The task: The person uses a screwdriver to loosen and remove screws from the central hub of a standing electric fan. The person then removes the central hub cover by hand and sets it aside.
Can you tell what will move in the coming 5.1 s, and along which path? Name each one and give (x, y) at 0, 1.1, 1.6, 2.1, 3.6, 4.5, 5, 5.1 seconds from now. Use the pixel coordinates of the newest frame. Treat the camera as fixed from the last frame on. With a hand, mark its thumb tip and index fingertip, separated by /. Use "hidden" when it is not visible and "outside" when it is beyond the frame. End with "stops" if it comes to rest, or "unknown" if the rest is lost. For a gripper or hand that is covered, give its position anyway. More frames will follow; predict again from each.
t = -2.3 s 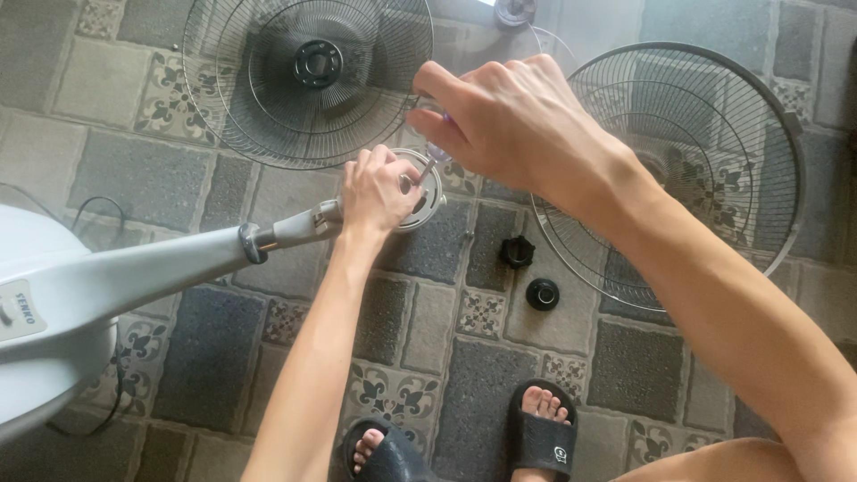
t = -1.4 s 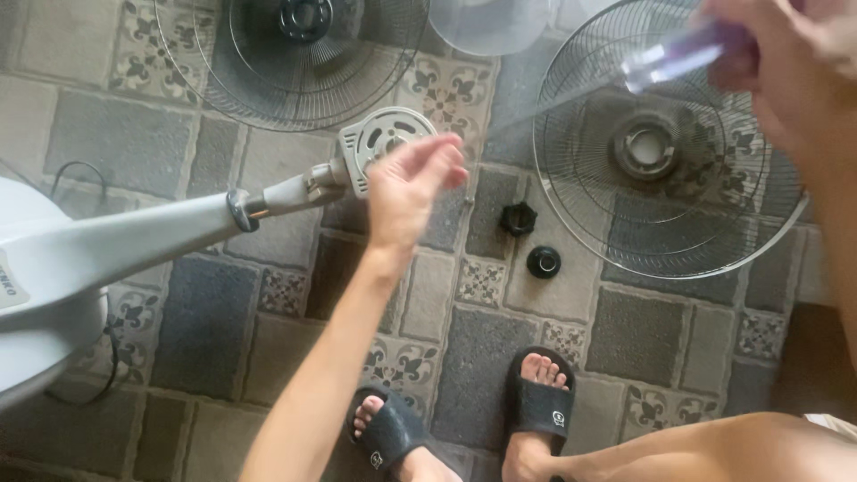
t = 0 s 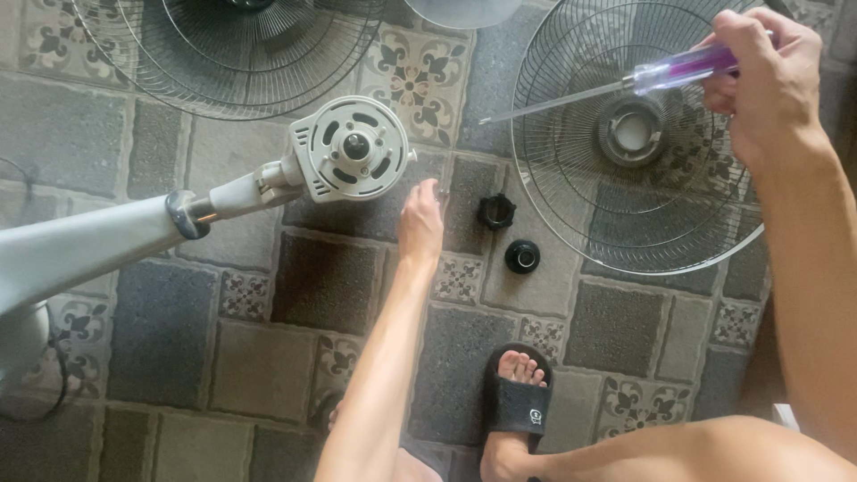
purple-handled screwdriver: (629, 82) (455, 132) (419, 124) (423, 125) (276, 143) (295, 128) (258, 180) (289, 152)
small metal screw: (441, 191) (423, 196) stops
left hand: (432, 195)/(432, 179) (319, 179)/(284, 181) (352, 159)/(346, 170) (355, 161)/(347, 175) (352, 165)/(345, 177) (351, 166)/(347, 176) (349, 165)/(347, 181) (350, 166)/(348, 184)
right hand: (727, 22)/(721, 54) (510, 44)/(529, 71) (455, 49)/(494, 86) (460, 50)/(492, 78) (221, 124)/(298, 115) (252, 117)/(310, 104) (234, 188)/(249, 159) (266, 173)/(282, 121)

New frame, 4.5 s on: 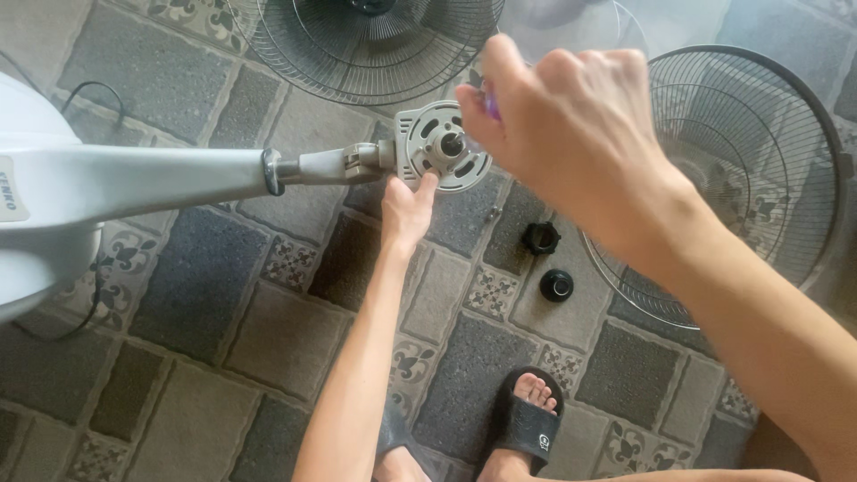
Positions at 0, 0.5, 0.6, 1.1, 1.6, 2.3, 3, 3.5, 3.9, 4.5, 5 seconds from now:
purple-handled screwdriver: (487, 110) (474, 138) (481, 127) (489, 141) (471, 147) (483, 141) (487, 134) (488, 118) (484, 142) (480, 151) (485, 144)
right hand: (460, 94)/(503, 94) (456, 139)/(469, 120) (460, 139)/(479, 102) (479, 138)/(498, 108) (470, 145)/(476, 112) (486, 109)/(511, 96) (474, 107)/(473, 41) (473, 118)/(484, 76) (475, 127)/(492, 90) (489, 132)/(484, 91) (484, 131)/(501, 82)

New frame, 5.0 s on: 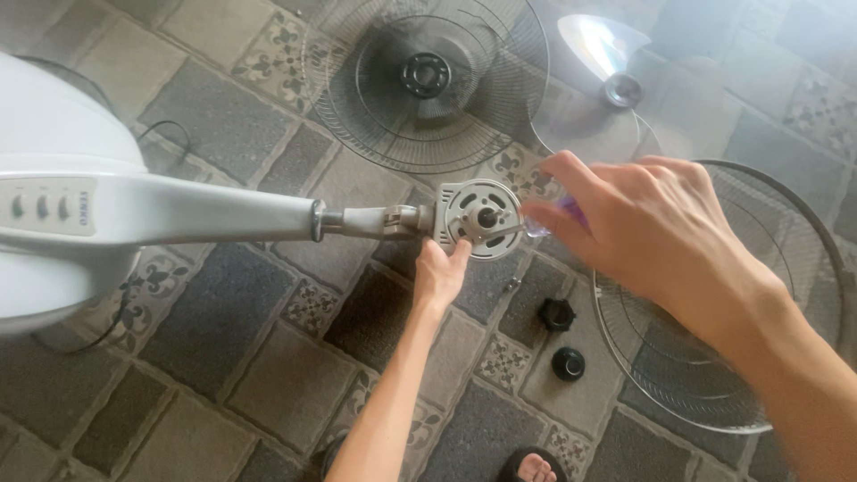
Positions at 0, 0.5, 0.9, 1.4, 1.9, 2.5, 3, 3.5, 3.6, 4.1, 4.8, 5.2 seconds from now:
purple-handled screwdriver: (538, 222) (535, 221) (555, 215) (557, 208) (556, 205) (541, 217) (535, 216) (530, 219) (534, 220) (536, 218) (535, 216) (552, 208)
left hand: (466, 240)/(447, 250) (466, 242)/(445, 251) (464, 242)/(445, 254) (462, 242)/(447, 252) (463, 241)/(445, 250) (466, 240)/(445, 250) (467, 239)/(446, 250) (467, 239)/(447, 250) (466, 239)/(447, 250) (467, 239)/(446, 251) (465, 241)/(444, 251) (488, 246)/(470, 235)
right hand: (540, 212)/(554, 177) (545, 210)/(549, 187) (552, 194)/(556, 173) (533, 207)/(549, 159) (543, 202)/(552, 176) (538, 212)/(549, 175) (540, 212)/(541, 175) (530, 219)/(542, 176) (538, 210)/(555, 181) (544, 208)/(547, 169) (537, 208)/(544, 165) (560, 198)/(563, 155)

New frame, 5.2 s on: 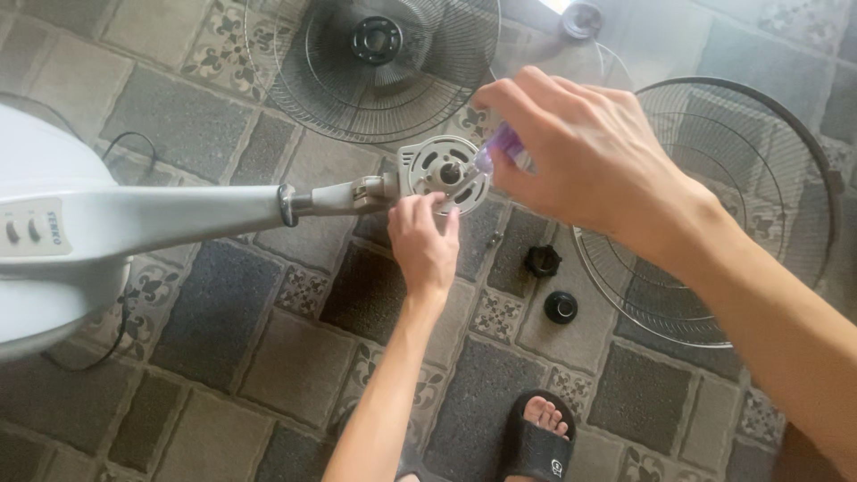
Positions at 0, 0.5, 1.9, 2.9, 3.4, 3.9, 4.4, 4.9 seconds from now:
purple-handled screwdriver: (487, 161) (496, 162) (574, 188) (641, 200) (635, 190) (634, 188) (607, 224) (515, 274)
small metal screw: (445, 202) (446, 200) (454, 202) (494, 241) (503, 246) (499, 253) (494, 260) (494, 260)
left hand: (458, 209)/(438, 200) (454, 199)/(441, 195) (458, 198)/(444, 199) (497, 243)/(493, 249) (503, 246)/(496, 248) (498, 240)/(493, 245) (458, 261)/(460, 259) (427, 264)/(426, 262)
right hand: (494, 149)/(490, 103) (482, 154)/(473, 125) (577, 157)/(568, 144) (656, 171)/(652, 162) (651, 165)/(649, 159) (647, 166)/(646, 160) (619, 190)/(611, 179) (510, 244)/(506, 241)

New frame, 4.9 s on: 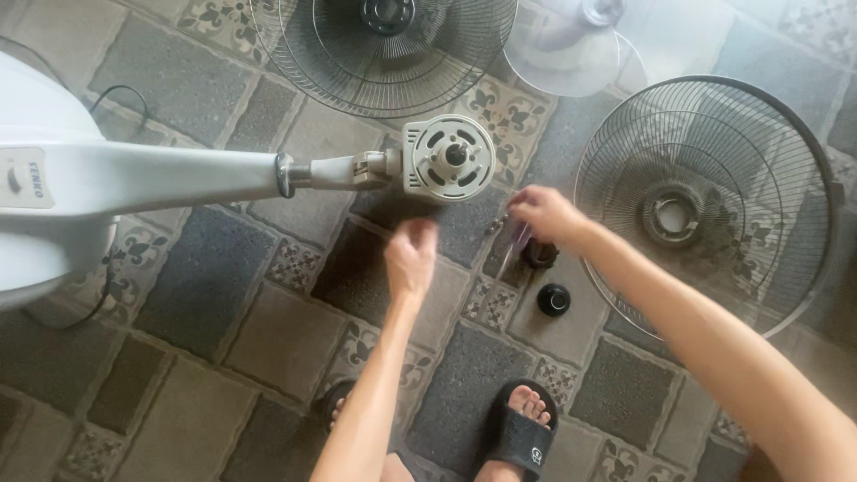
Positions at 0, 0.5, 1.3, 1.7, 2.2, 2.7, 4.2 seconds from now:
purple-handled screwdriver: (518, 241) (574, 232) (527, 212) (523, 220) (544, 200) stops
left hand: (430, 225)/(428, 224) (492, 236)/(495, 236) (518, 248)/(503, 221) (475, 238)/(473, 228) (413, 113)/(402, 119) (426, 105)/(417, 124) (438, 92)/(433, 111)
right hand: (515, 211)/(510, 208) (612, 236)/(598, 227) (508, 243)/(524, 245) (507, 251)/(531, 237) (504, 119)/(511, 134) (472, 107)/(476, 120) (502, 120)/(495, 139)

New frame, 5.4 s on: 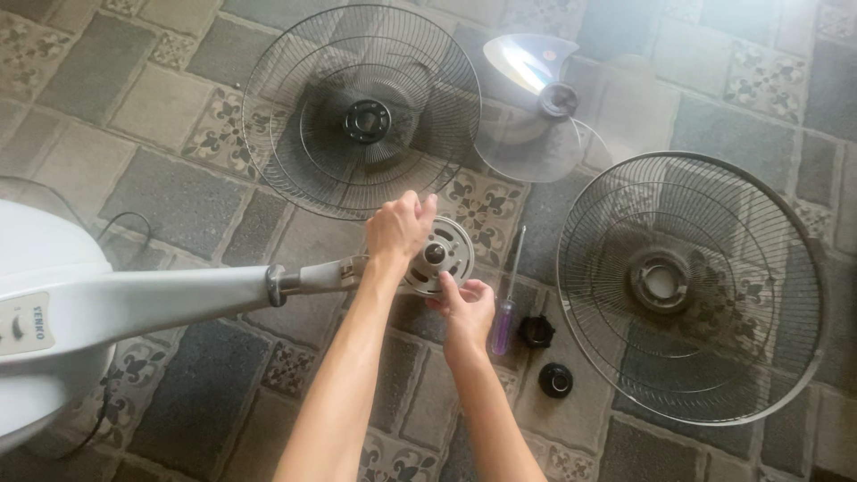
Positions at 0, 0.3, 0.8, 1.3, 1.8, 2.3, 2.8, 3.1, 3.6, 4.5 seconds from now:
left hand: (429, 195)/(418, 213) (402, 245)/(386, 244) (407, 276)/(397, 284) (407, 278)/(402, 285) (402, 273)/(398, 282) (403, 275)/(402, 282) (397, 271)/(393, 277) (376, 222)/(370, 232) (397, 199)/(387, 215) (410, 192)/(404, 212)
right hand: (445, 275)/(463, 279) (472, 253)/(484, 253) (440, 194)/(447, 204) (437, 198)/(443, 209) (438, 195)/(442, 210) (385, 215)/(400, 220) (401, 189)/(420, 202) (450, 230)/(470, 229) (452, 241)/(468, 240) (442, 273)/(458, 274)

